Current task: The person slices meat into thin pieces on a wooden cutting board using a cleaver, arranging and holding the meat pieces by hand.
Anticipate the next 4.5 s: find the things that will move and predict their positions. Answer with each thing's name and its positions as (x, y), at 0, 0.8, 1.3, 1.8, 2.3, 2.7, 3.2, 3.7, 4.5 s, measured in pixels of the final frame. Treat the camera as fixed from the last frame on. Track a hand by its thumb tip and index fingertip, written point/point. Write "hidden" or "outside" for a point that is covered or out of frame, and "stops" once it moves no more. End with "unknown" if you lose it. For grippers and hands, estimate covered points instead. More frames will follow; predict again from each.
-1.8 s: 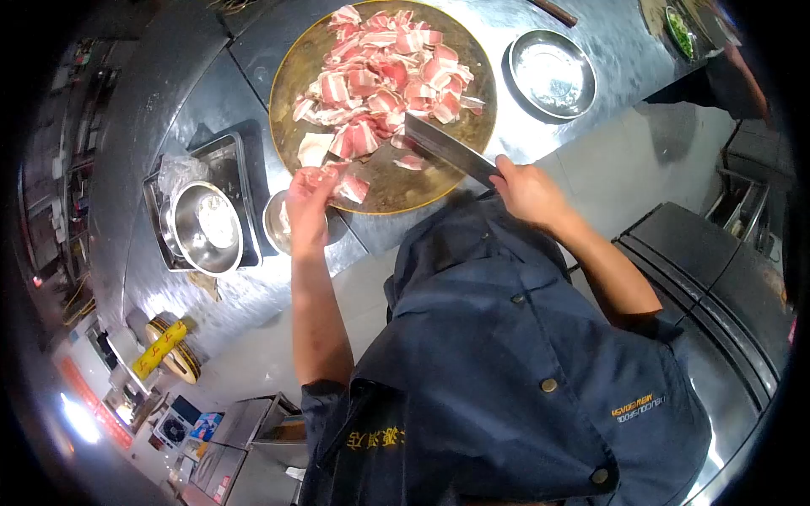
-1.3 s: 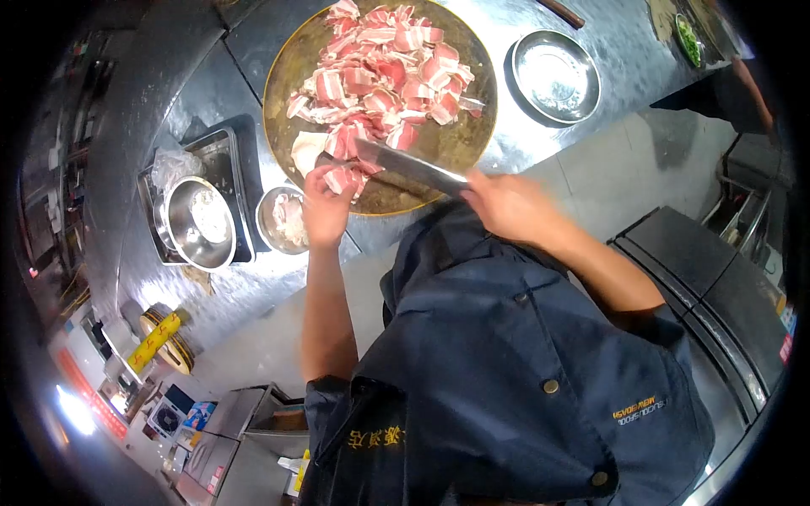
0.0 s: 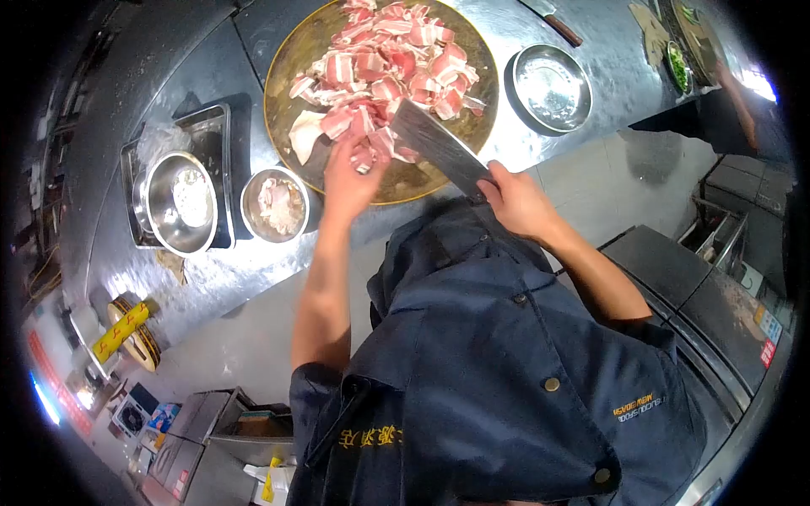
steel cleaver: (443, 148) (466, 148) (466, 152) (466, 154) (392, 170) (421, 137) (404, 141) (387, 166) (384, 164)
strip of sliced pork belly: (364, 154) (394, 130) (397, 115) (353, 115) (305, 114) (327, 175) (334, 182) (343, 191) (341, 194)
left hand: (375, 153)/(371, 136) (388, 132)/(375, 120) (395, 125)/(382, 117) (355, 126)/(339, 101) (296, 123)/(297, 105) (322, 172)/(317, 162) (332, 189)/(321, 172) (337, 174)/(302, 149) (357, 196)/(324, 182)
right hand: (481, 186)/(491, 180) (499, 183)/(511, 179) (500, 189)/(510, 182) (502, 192)/(513, 184) (443, 192)/(446, 180) (479, 164)/(480, 157) (451, 164)/(459, 158) (435, 190)/(444, 182) (436, 190)/(447, 184)

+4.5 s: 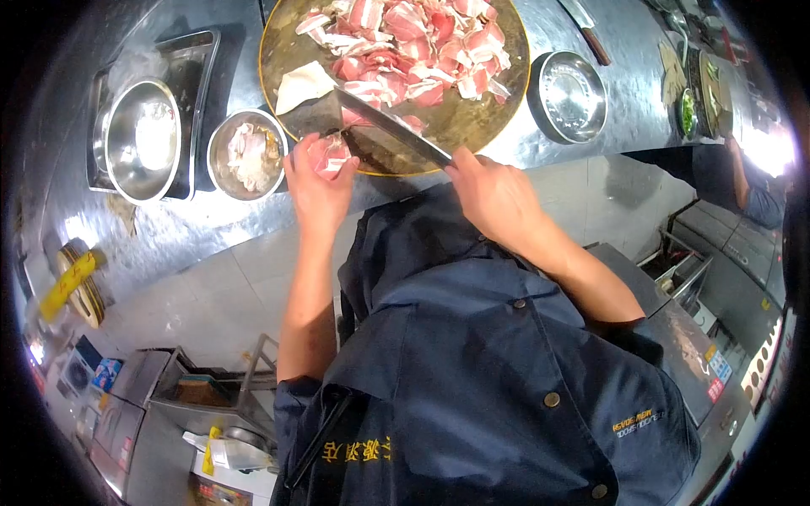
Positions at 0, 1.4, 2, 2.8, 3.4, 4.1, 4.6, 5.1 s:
steel cleaver: (399, 130) (384, 137) (385, 147) (412, 121) (376, 134) (437, 124) (370, 143) (388, 133)
strip of sliced pork belly: (333, 154) (319, 156) (312, 164) (323, 129) (297, 100) (350, 101) (308, 147) (326, 131)
left hand: (351, 160)/(316, 136) (321, 156)/(307, 148) (305, 162)/(296, 155) (314, 121)/(302, 107) (276, 110)/(273, 94) (327, 112)/(335, 106) (292, 145)/(294, 146) (309, 130)/(297, 129)
right hand: (453, 174)/(466, 169) (439, 168)/(448, 161) (443, 176)/(450, 168) (461, 167)/(475, 162) (420, 163)/(430, 155) (482, 174)/(494, 170) (421, 177)/(432, 165) (440, 167)/(448, 153)

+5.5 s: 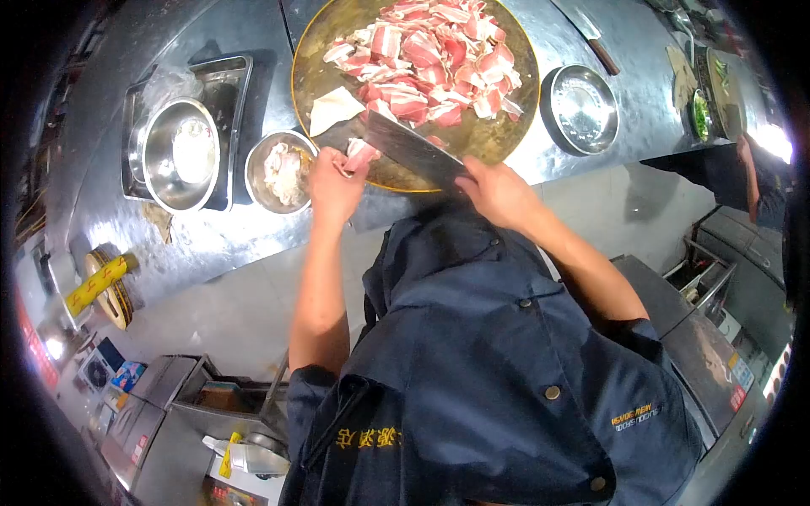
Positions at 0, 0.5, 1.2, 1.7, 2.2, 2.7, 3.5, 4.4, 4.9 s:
steel cleaver: (415, 152) (419, 153) (487, 152) (457, 157) (465, 146) (442, 155) (402, 175) (471, 163) (504, 168)
strip of sliced pork belly: (359, 154) (309, 137) (383, 118) (373, 143) (367, 142) (361, 155) (351, 187) (379, 149) (415, 88)
left hand: (361, 166)/(342, 166) (311, 149)/(298, 124) (388, 133)/(382, 108) (373, 149)/(365, 141) (369, 144)/(356, 129) (368, 179)/(358, 173) (347, 202)/(352, 186) (381, 144)/(378, 118) (413, 95)/(401, 76)
right hand: (461, 181)/(469, 170) (463, 184)/(468, 173) (521, 193)/(531, 191) (496, 193)/(504, 185) (504, 187)/(512, 180) (485, 193)/(494, 186) (456, 198)/(463, 188) (509, 204)/(521, 200) (546, 205)/(557, 202)

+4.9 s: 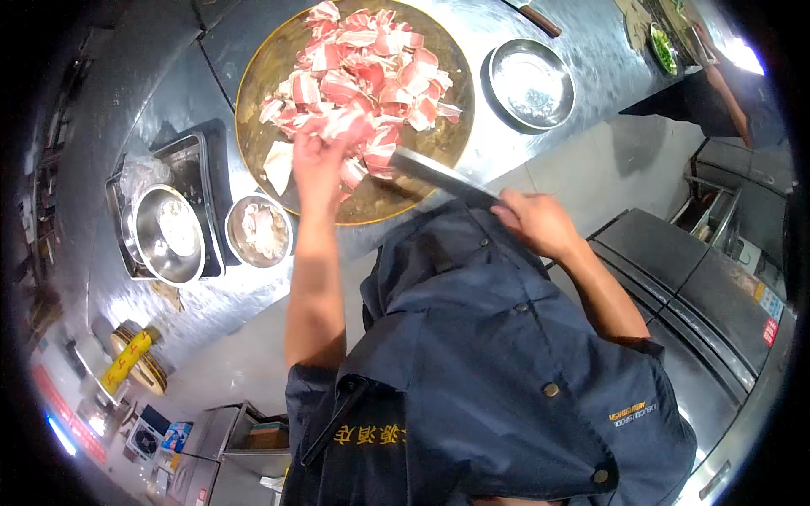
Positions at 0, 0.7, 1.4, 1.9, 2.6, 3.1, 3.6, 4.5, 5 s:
steel cleaver: (447, 180) (375, 145) (369, 170) (402, 163) (426, 133) (432, 116) (470, 119) (395, 167) (402, 190)
strip of sliced pork belly: (342, 126) (333, 204) (308, 210) (322, 198) (379, 212) (339, 124) (352, 154) (295, 222) (294, 145)
left hand: (342, 135)/(326, 119) (326, 217)/(328, 196) (305, 223)/(295, 208) (328, 218)/(316, 201) (363, 198)/(367, 194) (366, 128)/(353, 107) (368, 169)/(356, 158) (298, 233)/(293, 220) (293, 161)/(256, 148)
right hand: (500, 205)/(511, 198) (428, 167)/(437, 157) (418, 191)/(427, 180) (447, 195)/(461, 190) (457, 166)/(455, 165) (464, 151)/(463, 151) (491, 152)/(492, 157) (437, 193)/(448, 185) (455, 211)/(465, 202)

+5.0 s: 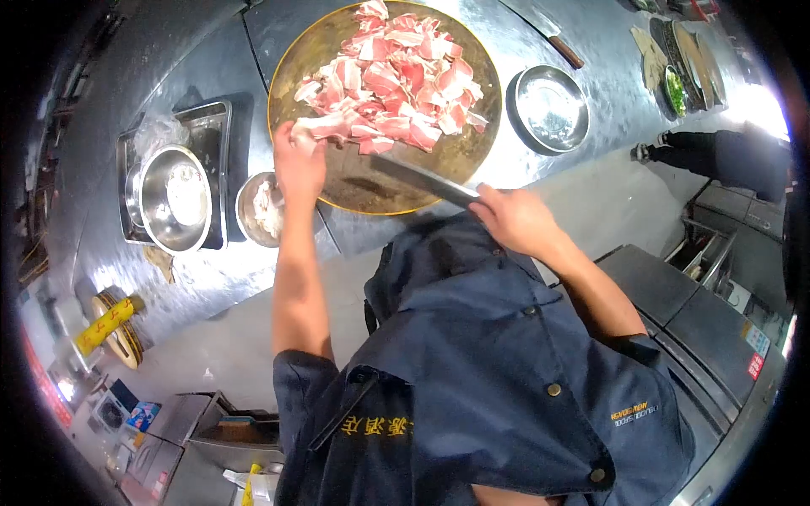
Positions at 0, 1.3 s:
steel cleaver: (430, 182) (361, 132)
pork chunk with pale skin: (308, 132) (344, 165)
left hand: (322, 142)/(288, 123) (334, 170)/(332, 165)
right hand: (477, 209)/(487, 202) (405, 160)/(408, 143)

